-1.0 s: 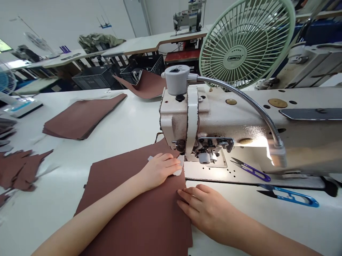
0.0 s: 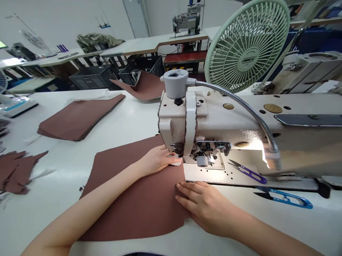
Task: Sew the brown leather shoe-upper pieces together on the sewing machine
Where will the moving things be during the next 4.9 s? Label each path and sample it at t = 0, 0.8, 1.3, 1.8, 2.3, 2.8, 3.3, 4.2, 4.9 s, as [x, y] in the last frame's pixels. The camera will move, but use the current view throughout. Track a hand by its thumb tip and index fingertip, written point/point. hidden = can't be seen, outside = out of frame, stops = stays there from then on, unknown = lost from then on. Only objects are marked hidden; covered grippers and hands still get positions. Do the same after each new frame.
large brown leather panel: [136, 191] [133, 167] [131, 160] [132, 156] [135, 151] [135, 147] [136, 144] [136, 137] [136, 135]
pointed grey-backed leather piece: [174, 160] [174, 153] [158, 135] [141, 116] [142, 116] [143, 116] [142, 116] [147, 112] [146, 111]
left hand: [172, 158]/[180, 161] [174, 157]/[176, 160] [175, 161]/[175, 165] [176, 163]/[177, 169] [170, 166]/[169, 173] [173, 165]/[171, 173] [173, 162]/[174, 170] [172, 163]/[175, 165] [167, 157]/[176, 159]
right hand: [186, 207]/[177, 198] [185, 197]/[174, 182] [183, 192]/[173, 175] [179, 186]/[173, 174] [178, 194]/[170, 183] [172, 192]/[167, 176] [161, 197]/[164, 176] [164, 182]/[166, 164] [164, 184]/[166, 164]

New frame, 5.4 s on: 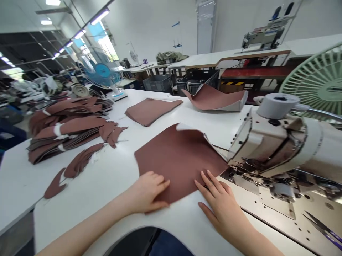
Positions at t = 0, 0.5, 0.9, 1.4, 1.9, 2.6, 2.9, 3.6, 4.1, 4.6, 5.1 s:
large brown leather panel: [179, 160] [180, 179] [178, 173] [170, 171] [153, 171] [161, 174] [161, 175] [167, 172] [170, 171] [170, 169] [173, 166]
pointed grey-backed leather piece: [190, 128] [149, 138] [149, 137] [149, 139] [142, 147] [144, 153] [144, 154] [149, 154] [152, 152] [151, 153] [153, 151]
curved grey-backed leather piece: [55, 185] [55, 185] [51, 182] [121, 178] [210, 173] [210, 185] [209, 186] [218, 182] [219, 180] [223, 178] [224, 171]
left hand: [167, 202]/[170, 182] [181, 170]/[185, 157] [69, 163]/[65, 166] unknown
right hand: [199, 199]/[195, 181] [195, 223]/[181, 205] [197, 219]/[185, 205] [205, 206]/[196, 193] [203, 210]/[194, 199] [207, 212]/[198, 203] [208, 212]/[199, 203] [220, 209]/[208, 201] [222, 207]/[210, 198] [216, 229]/[209, 204] [225, 213]/[216, 197]

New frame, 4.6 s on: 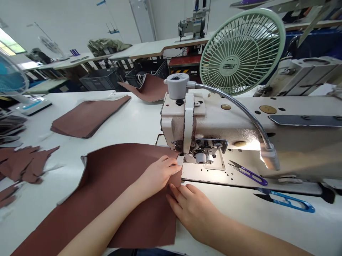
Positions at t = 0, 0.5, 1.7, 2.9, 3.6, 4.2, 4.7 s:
large brown leather panel: [118, 181] [121, 177] [123, 160] [127, 150] [129, 147] [131, 141] [132, 139]
pointed grey-backed leather piece: [81, 176] [85, 172] [98, 153] [103, 141] [106, 135] [110, 128] [109, 126]
curved grey-backed leather piece: [177, 164] [178, 157] [178, 159] [179, 156] [179, 158] [157, 133] [159, 130]
left hand: [166, 170]/[179, 171] [170, 167]/[180, 164] [172, 157]/[179, 161] [176, 161]/[176, 164] [171, 162]/[175, 168] [174, 159]/[175, 167] [176, 159]/[175, 165]
right hand: [176, 214]/[168, 194] [181, 196]/[173, 185] [182, 191]/[174, 180] [183, 174]/[176, 167] [182, 179]/[174, 169] [171, 190]/[169, 173] [168, 184]/[169, 170]

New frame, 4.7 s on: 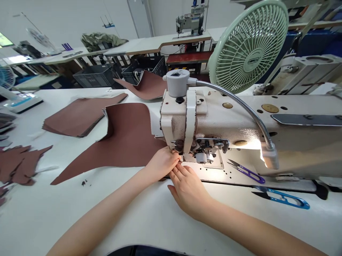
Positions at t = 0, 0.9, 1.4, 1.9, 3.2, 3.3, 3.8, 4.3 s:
large brown leather panel: [129, 138] [138, 124] [139, 122] [138, 120] hidden hidden hidden hidden
pointed grey-backed leather piece: [105, 124] [117, 108] [119, 106] [118, 105] hidden hidden hidden hidden
curved grey-backed leather piece: [157, 128] [165, 120] [167, 119] [168, 120] hidden hidden hidden hidden
large brown leather panel: [80, 115] [80, 115] [80, 115] [80, 115] [80, 113] [72, 113] [131, 186] [129, 182]
pointed grey-backed leather piece: hidden hidden hidden [28, 166] [28, 166] [28, 166] [33, 163] [71, 133]
left hand: [175, 157]/[174, 164] [170, 155]/[179, 157] [168, 154]/[174, 157] [163, 150]/[163, 139] [65, 128]/[71, 126] [61, 127]/[71, 122] [22, 153]/[42, 157] [56, 142]/[67, 132]
right hand: [167, 183]/[167, 169] [167, 175]/[166, 159] [166, 174]/[166, 159] [167, 178]/[161, 166] [166, 184]/[158, 174] [163, 188]/[154, 175] [166, 189]/[146, 188] [167, 192]/[151, 180]

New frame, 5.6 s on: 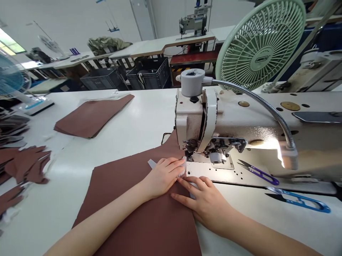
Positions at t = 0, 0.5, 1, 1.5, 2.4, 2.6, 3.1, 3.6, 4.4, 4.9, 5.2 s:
large brown leather panel: [142, 210] [149, 204] [150, 200] [149, 199] [150, 182] [150, 178] [146, 164] [144, 157] [145, 151] [149, 146] [150, 142]
pointed grey-backed leather piece: [172, 167] [176, 163] [176, 160] [177, 163] [182, 157] [182, 157] [180, 153] [152, 110] [145, 127] [146, 123] [148, 117]
left hand: [178, 174]/[184, 171] [183, 169]/[188, 166] [180, 166]/[188, 165] [180, 166]/[188, 165] [183, 157]/[188, 159] [182, 157]/[186, 160] [181, 156]/[185, 159] [182, 160]/[183, 164] [182, 159]/[184, 165] [180, 162]/[181, 168] [180, 159]/[181, 167]
right hand: [187, 203]/[172, 195] [192, 197]/[178, 188] [193, 194]/[178, 185] [192, 215]/[190, 205] [193, 199]/[187, 191] [192, 197]/[186, 188] [193, 193]/[183, 180] [191, 190]/[181, 173] [188, 176]/[183, 169] [182, 186]/[179, 172] [180, 188]/[178, 168]

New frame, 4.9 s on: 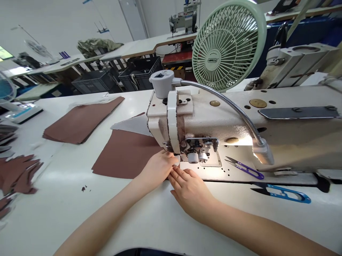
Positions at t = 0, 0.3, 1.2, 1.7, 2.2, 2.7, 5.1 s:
large brown leather panel: [131, 151] [132, 146] [132, 143] [134, 139] [133, 138] [134, 140] hidden
pointed grey-backed leather piece: [136, 125] [137, 119] [138, 118] [140, 114] [143, 113] [140, 115] hidden
left hand: [168, 163]/[169, 170] [167, 161]/[169, 168] [170, 160]/[169, 166] [168, 161]/[169, 165] [167, 161]/[171, 164] [131, 162]/[143, 148] [156, 186]/[166, 177]
right hand: [170, 188]/[167, 173] [168, 190]/[167, 170] [160, 188]/[164, 169] [163, 181]/[166, 162] [163, 182]/[167, 165] [165, 181]/[164, 161] unknown

